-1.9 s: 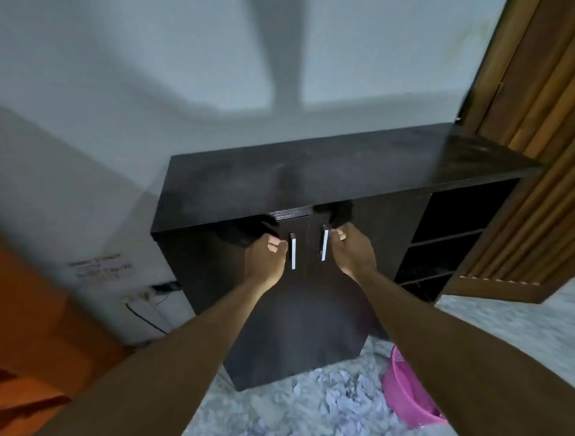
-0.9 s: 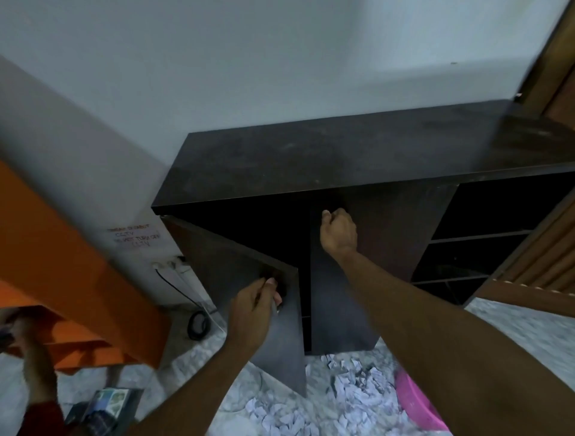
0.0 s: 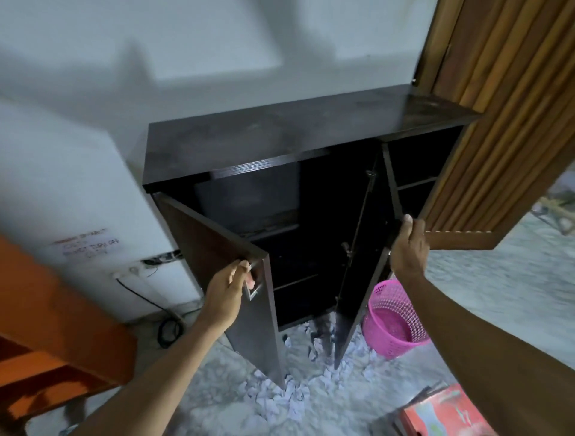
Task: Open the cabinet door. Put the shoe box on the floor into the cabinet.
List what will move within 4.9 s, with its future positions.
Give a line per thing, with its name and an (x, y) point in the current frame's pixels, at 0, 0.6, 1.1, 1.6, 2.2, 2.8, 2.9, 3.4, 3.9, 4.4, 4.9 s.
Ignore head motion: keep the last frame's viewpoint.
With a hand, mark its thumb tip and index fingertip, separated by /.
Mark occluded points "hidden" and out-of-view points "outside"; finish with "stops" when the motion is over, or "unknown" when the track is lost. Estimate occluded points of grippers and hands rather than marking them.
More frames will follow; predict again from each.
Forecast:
dark cabinet door: (229, 279) (205, 327) (203, 362) stops
dark cabinet door: (373, 252) (385, 247) (369, 301) stops
black Onitsuka Tiger shoe box: hidden hidden outside outside outside outside outside (307, 382) (272, 328) (265, 321) (274, 341)
left hand: (243, 262)/(250, 282) (150, 328)/(151, 325) (266, 338)/(268, 326) (357, 379)/(364, 380) outside outside outside (293, 353)/(292, 350) (250, 327)/(249, 327) (246, 327)/(237, 331) (298, 347)/(296, 349)
right hand: (408, 220)/(403, 231) (462, 228)/(459, 233) (461, 302)/(455, 299) outside outside outside outside (340, 395)/(351, 391) (293, 319)/(299, 313) (284, 313)/(291, 306) (319, 347)/(323, 340)

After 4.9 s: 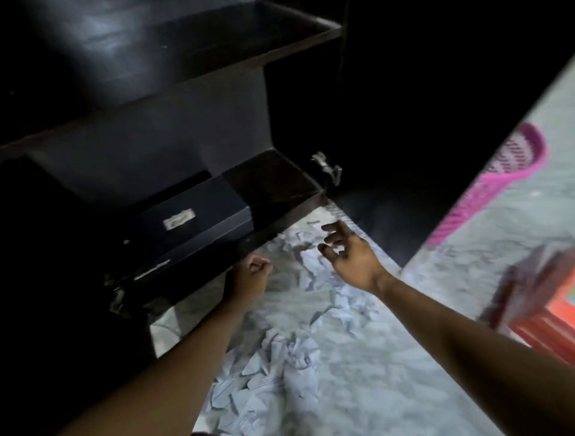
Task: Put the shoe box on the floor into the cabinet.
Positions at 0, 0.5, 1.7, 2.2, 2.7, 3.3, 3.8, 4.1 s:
plain tan shoe box: outside outside (359, 284) (184, 198) (154, 212) (183, 225) hidden hidden
left hand: (273, 263)/(270, 269) (508, 390)/(513, 397) (274, 257)/(281, 265) (126, 223)/(126, 241) (128, 244)/(100, 267) (350, 253)/(347, 247) outside outside
right hand: (320, 245)/(323, 230) outside (418, 317)/(431, 300) (246, 186)/(254, 177) (231, 201)/(235, 190) (454, 298)/(449, 288) outside outside

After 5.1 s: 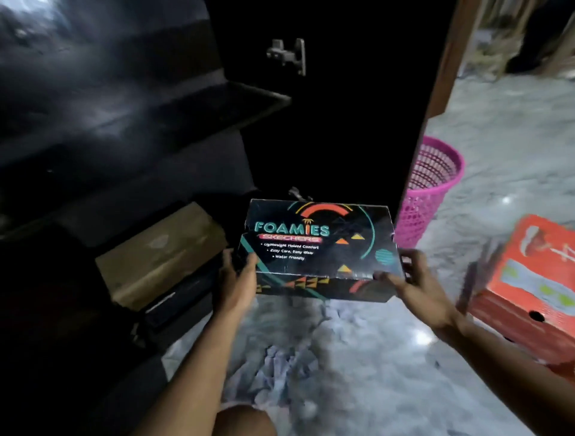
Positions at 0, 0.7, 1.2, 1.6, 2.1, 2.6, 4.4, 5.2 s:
black Foamies shoe box: (319, 247) (135, 219) (142, 223) (162, 228) stops
red GoWalk 4 shoe box: (535, 279) (535, 279) (535, 279) (535, 279) outside (536, 296) (257, 216) (276, 225)
left hand: (253, 252)/(248, 254) (107, 247)/(81, 271) (119, 264)/(106, 289) (314, 252)/(317, 252) (522, 278)/(490, 281) (462, 301)/(453, 303) (264, 243)/(267, 247) (448, 301)/(449, 300)
right hand: (374, 277)/(388, 258) (186, 197)/(203, 189) (221, 203)/(232, 198) (362, 260)/(360, 258) outside (571, 303)/(571, 320) (286, 231)/(287, 228) (531, 304)/(540, 301)

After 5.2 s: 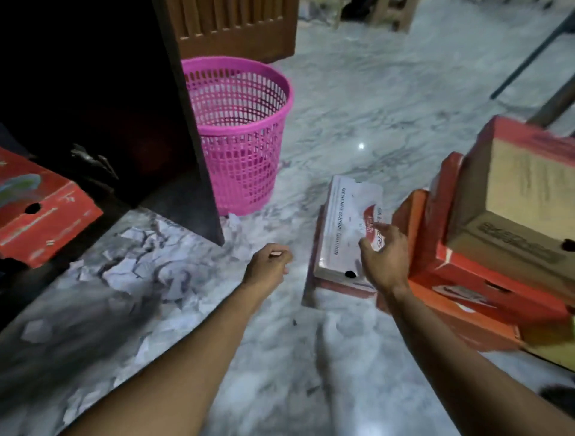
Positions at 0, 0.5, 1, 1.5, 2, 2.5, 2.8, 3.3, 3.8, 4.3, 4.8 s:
white Skechers ArchFit shoe box: (350, 232) (344, 241) (294, 268) (105, 306) outside outside outside stops
tan and red Skechers Performance shoe box: (521, 207) (521, 207) (521, 207) (521, 207) (521, 207) (521, 207) (521, 207) (521, 207) (510, 199) (461, 207) (362, 234)
left hand: (290, 257)/(292, 255) (314, 254)/(301, 260) (238, 288)/(235, 274) outside/(20, 372) outside outside outside (252, 217)/(257, 217) (533, 184)/(493, 196) (462, 191)/(446, 193) (313, 296)/(295, 229)
right hand: (362, 239)/(370, 232) (343, 282)/(358, 282) (344, 256)/(359, 254) (162, 257)/(196, 233) outside/(17, 219) outside/(12, 163) (22, 177)/(31, 184) (296, 204)/(294, 203) outside outside (497, 225)/(477, 208)

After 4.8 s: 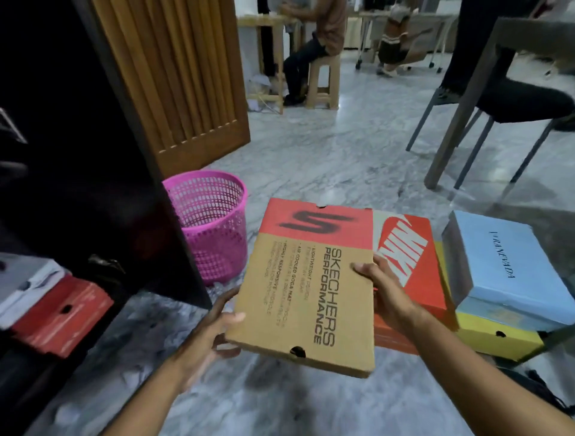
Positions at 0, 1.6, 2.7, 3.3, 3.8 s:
tan and red Skechers Performance shoe box: (310, 280) outside hidden hidden hidden
red Nike shoe box: (409, 261) (409, 261) (409, 261) (399, 253) (362, 260)
right hand: (351, 267)/(354, 256) outside (284, 264)/(276, 267) (412, 279)/(429, 280) (392, 268)/(401, 278)

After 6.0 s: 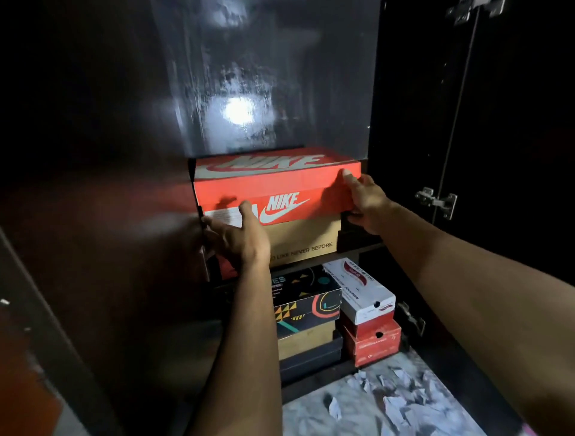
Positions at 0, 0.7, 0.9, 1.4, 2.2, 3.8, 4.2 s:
red Nike shoe box: (277, 187) (249, 197) stops
orange Dr. OSHA shoe box: outside outside outside outside outside (394, 132) (302, 76)
left hand: (243, 199)/(206, 218) (460, 299)/(463, 288) outside outside outside unknown
right hand: (343, 168)/(346, 176) (514, 328)/(497, 320) outside outside outside (498, 240)/(483, 227) (404, 104)/(411, 107)

